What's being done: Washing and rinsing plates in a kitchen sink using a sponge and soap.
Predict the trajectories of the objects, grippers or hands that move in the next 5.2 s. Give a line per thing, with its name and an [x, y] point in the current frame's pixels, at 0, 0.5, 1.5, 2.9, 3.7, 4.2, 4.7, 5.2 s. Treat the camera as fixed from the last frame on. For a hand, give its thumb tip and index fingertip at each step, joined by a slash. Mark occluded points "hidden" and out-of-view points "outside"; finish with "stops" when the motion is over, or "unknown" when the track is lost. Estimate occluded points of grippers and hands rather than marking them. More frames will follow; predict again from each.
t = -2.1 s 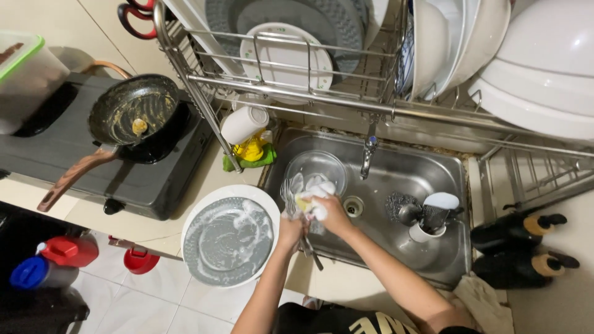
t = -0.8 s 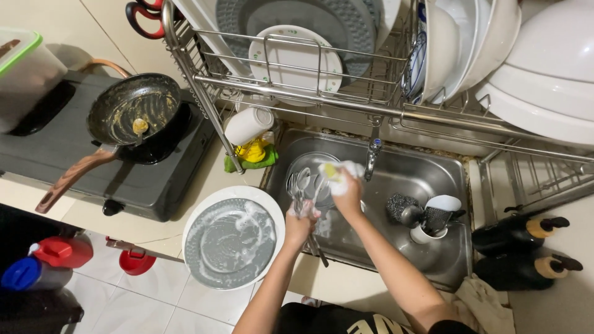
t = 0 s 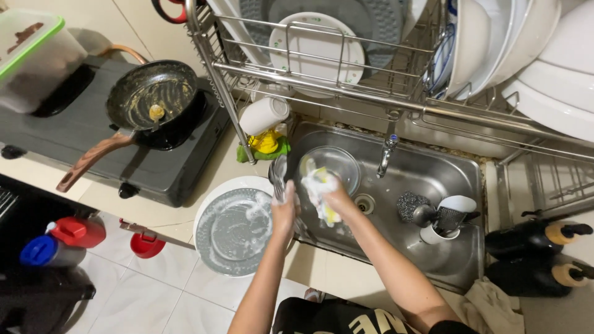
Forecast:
yellow-green soapy sponge: [323, 193] [281, 228] [295, 192] [307, 188] [280, 229] [276, 191] [300, 187] [313, 188]
bunch of metal cutlery: [283, 193] [226, 203] [284, 209] [263, 205] [214, 219] [265, 210] [285, 208] [289, 215]
metal spoon: [313, 176] [246, 219] [217, 241] stops
metal spoon: hidden hidden hidden [300, 163] [239, 236] [227, 227] stops
left hand: [295, 187]/[292, 189] [238, 193]/[233, 194] [291, 199]/[288, 195] [271, 199]/[268, 200] [217, 215]/[211, 211] [273, 202]/[270, 198] [291, 201]/[293, 200] [297, 210]/[298, 206]
right hand: [308, 182]/[312, 181] [268, 230]/[268, 221] [295, 197]/[297, 182] [295, 178]/[298, 173] [272, 241]/[276, 218] [279, 194]/[279, 183] [299, 189]/[301, 179] [305, 164]/[306, 162]

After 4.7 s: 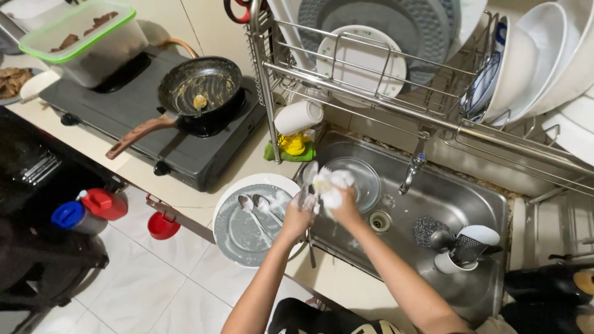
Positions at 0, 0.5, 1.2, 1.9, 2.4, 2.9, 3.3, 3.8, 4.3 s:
yellow-green soapy sponge: [326, 187] [338, 190] [290, 195] [279, 187] [314, 177] [318, 195] [296, 190] [272, 211] [285, 186]
bunch of metal cutlery: [307, 206] [311, 212] [269, 199] [267, 204] [289, 207] [299, 212] [286, 211] [234, 217] [284, 205]
metal spoon: hidden hidden hidden hidden hidden [307, 182] [301, 171] [260, 202] [261, 233]
left hand: [315, 199]/[316, 199] [320, 209]/[321, 206] [269, 203]/[269, 201] [271, 200]/[264, 200] [293, 202]/[285, 200] [302, 209]/[298, 206] [290, 214]/[282, 206] [234, 213]/[236, 207] [284, 213]/[281, 197]
right hand: [324, 190]/[327, 180] [334, 166]/[335, 165] [280, 188]/[284, 181] [286, 195]/[281, 178] [312, 180]/[307, 173] [305, 183]/[309, 177] [292, 181]/[294, 181] [273, 224]/[273, 196] [283, 198]/[281, 182]

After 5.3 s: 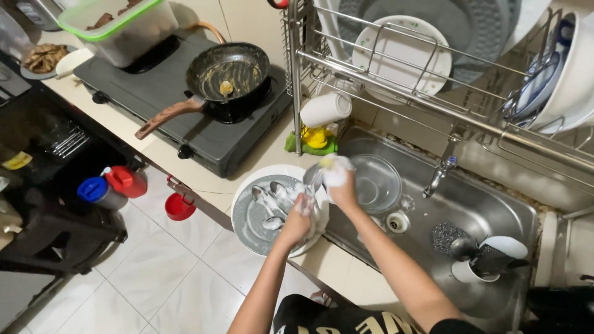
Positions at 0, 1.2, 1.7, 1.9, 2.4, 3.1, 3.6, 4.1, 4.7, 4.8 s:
yellow-green soapy sponge: [332, 169] [296, 207] [352, 213] [374, 219] [407, 227] [401, 183] [395, 184] [376, 166] [391, 167] [378, 167]
bunch of metal cutlery: [309, 193] [278, 193] [256, 201] [263, 201] [274, 207] stops
clear glass bowl: [371, 184] [371, 184] [371, 184] [371, 184] [371, 184] [381, 206] [363, 196] [359, 201] [365, 210] [364, 206]
left hand: [309, 205]/[305, 191] [290, 185]/[286, 186] [270, 200]/[253, 197] [280, 190]/[261, 193] [377, 213]/[372, 201] [381, 194]/[383, 188] [358, 176]/[358, 169] [352, 168]/[350, 164] [365, 171]/[367, 175] [367, 173]/[369, 175]
right hand: [326, 166]/[330, 161] [290, 208]/[290, 201] [339, 209]/[344, 207] [364, 210]/[373, 205] [414, 217]/[420, 214] [396, 188]/[399, 171] [397, 176]/[393, 172] [366, 174]/[376, 155] [388, 171]/[386, 169] [378, 176]/[377, 173]

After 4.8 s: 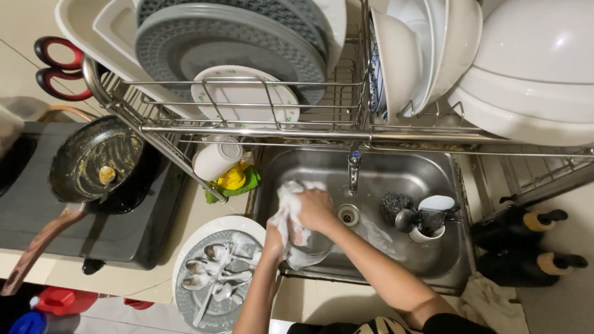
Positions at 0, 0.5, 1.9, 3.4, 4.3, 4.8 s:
yellow-green soapy sponge: [294, 198] [339, 225] [322, 220] [315, 198] [315, 242] [312, 206]
clear glass bowl: [304, 232] [291, 225] [314, 213] [312, 216] [315, 223] [320, 224]
left hand: [286, 210]/[291, 207] [258, 210]/[262, 200] [301, 236]/[278, 214] [299, 243]/[277, 221] [298, 251]/[280, 227] [298, 247]/[281, 230]
right hand: [298, 207]/[297, 203] [316, 199]/[311, 191] [318, 223]/[310, 195] [322, 213]/[319, 212] [323, 238]/[316, 243] [327, 226]/[315, 225]

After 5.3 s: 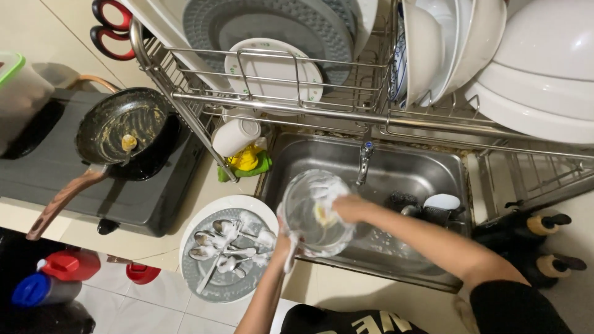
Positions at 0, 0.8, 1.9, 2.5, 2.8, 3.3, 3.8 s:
yellow-green soapy sponge: [324, 212] [320, 229] [292, 218] [250, 245] [252, 245] [256, 224] [282, 221]
bunch of metal cutlery: [216, 258] [216, 258] [216, 258] [216, 258] [216, 258] [216, 258] [238, 259]
metal spoon: [212, 242] [212, 242] [212, 242] [212, 242] [212, 242] [212, 242] [231, 236]
metal spoon: [232, 232] [232, 232] [232, 232] [232, 232] [232, 232] [232, 232] [247, 223]
clear glass bowl: [318, 212] [316, 200] [324, 204] stops
left hand: [303, 236]/[282, 214] [302, 216]/[279, 205] [209, 270]/[196, 267] [218, 276]/[214, 279] [208, 280]/[205, 281] [201, 288]/[181, 299] [223, 277]/[201, 282]
right hand: [334, 218]/[327, 215] [319, 248]/[312, 229] [283, 230]/[284, 211] [256, 253]/[252, 252] [259, 249]/[256, 247] [249, 228]/[251, 206] [270, 223]/[278, 209]

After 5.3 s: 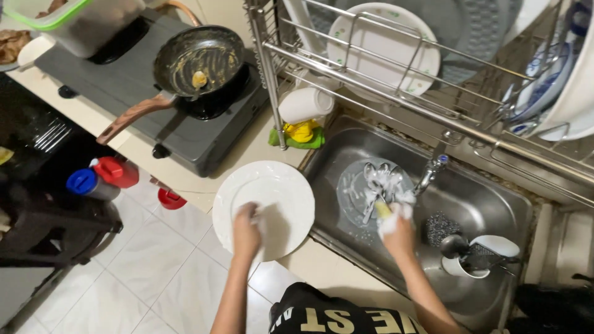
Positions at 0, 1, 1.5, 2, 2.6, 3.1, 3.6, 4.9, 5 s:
yellow-green soapy sponge: [388, 214] [301, 204] [319, 171] [359, 193] [325, 182] [326, 194] [326, 188] [371, 230] [372, 228]
large white plate: [264, 211] [320, 200] [344, 199] [326, 190] [337, 198] [338, 201] [340, 201] [329, 210] [333, 211]
left hand: [257, 221]/[255, 206] [277, 206]/[277, 202] [306, 198]/[306, 189] [284, 187]/[285, 181] [304, 193]/[303, 186] [304, 194]/[304, 191] [307, 196]/[306, 187] [289, 215]/[280, 187] [304, 231]/[294, 184]
right hand: [381, 219]/[389, 204] [306, 218]/[303, 207] [334, 189]/[338, 177] [355, 209]/[354, 195] [320, 197]/[319, 190] [328, 213]/[327, 206] [324, 201]/[331, 181] [361, 208]/[352, 209] [359, 208]/[349, 211]

